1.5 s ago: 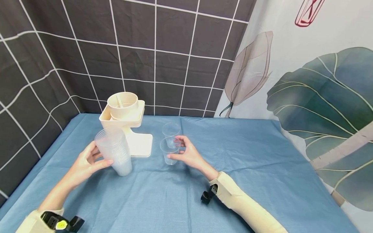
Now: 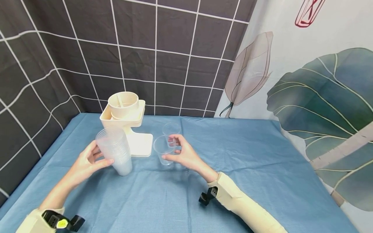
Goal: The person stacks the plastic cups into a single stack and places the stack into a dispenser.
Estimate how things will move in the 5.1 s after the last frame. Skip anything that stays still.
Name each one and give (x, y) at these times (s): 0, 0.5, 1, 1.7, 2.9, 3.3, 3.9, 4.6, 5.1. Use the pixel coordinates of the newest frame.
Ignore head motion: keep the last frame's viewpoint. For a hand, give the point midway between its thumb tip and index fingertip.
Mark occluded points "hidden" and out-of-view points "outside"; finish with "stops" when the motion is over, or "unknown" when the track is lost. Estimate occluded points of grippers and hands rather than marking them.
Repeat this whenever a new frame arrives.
clear plastic cup: (166, 150) (164, 143) (157, 139) (148, 131) (134, 120) (127, 117) (115, 118) (112, 125) (110, 132)
right hand: (168, 146) (167, 141) (159, 137) (150, 128) (138, 115) (132, 113) (121, 116) (119, 121) (115, 126)

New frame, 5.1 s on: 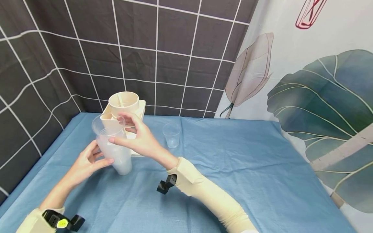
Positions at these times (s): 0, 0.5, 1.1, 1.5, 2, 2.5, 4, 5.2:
clear plastic cup: (110, 132) (109, 136) (110, 139) (111, 141) (112, 141) (113, 141) hidden hidden
right hand: (115, 126) (113, 128) (114, 131) (114, 131) (115, 132) (116, 133) (161, 126) (175, 128)

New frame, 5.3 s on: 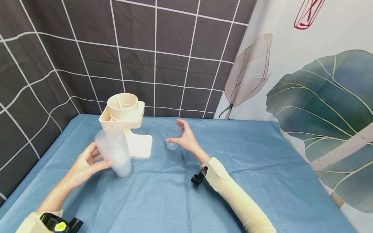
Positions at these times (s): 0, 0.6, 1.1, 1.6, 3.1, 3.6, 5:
clear plastic cup: (171, 137) (171, 137) (171, 137) (169, 134) (158, 125) (150, 121) (120, 127)
right hand: (174, 129) (172, 131) (171, 131) (170, 129) (158, 122) (150, 118) (121, 125)

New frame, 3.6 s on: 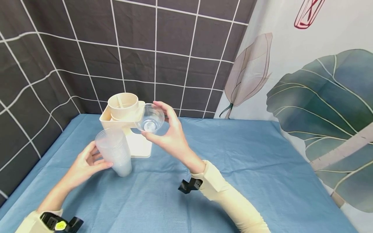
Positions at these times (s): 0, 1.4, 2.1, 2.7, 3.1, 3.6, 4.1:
clear plastic cup: (150, 120) (120, 126) (115, 133) (114, 134) (113, 137) (113, 141) (115, 143)
right hand: (150, 117) (122, 124) (117, 128) (115, 129) (114, 131) (115, 134) (117, 135)

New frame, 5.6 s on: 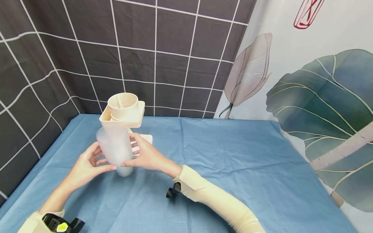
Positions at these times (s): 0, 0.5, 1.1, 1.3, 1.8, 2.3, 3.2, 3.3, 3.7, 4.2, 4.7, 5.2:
stack of clear plastic cups: (117, 150) (116, 146) (115, 125) (115, 116) (112, 91) (111, 66) (116, 66) (117, 68) (119, 77) (119, 79) (119, 85) (120, 91)
left hand: (114, 153) (111, 152) (111, 134) (110, 127) (107, 103) (103, 79) (111, 76) (111, 78) (114, 85) (113, 89) (114, 94) (115, 98)
right hand: (125, 150) (125, 146) (126, 128) (126, 120) (127, 96) (126, 74) (128, 72) (128, 74) (129, 81) (129, 84) (129, 90) (130, 97)

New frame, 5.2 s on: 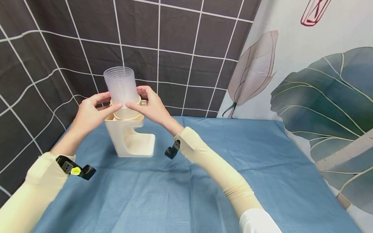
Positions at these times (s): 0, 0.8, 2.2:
left hand: (117, 98) (111, 106) unknown
right hand: (133, 96) (115, 74) unknown

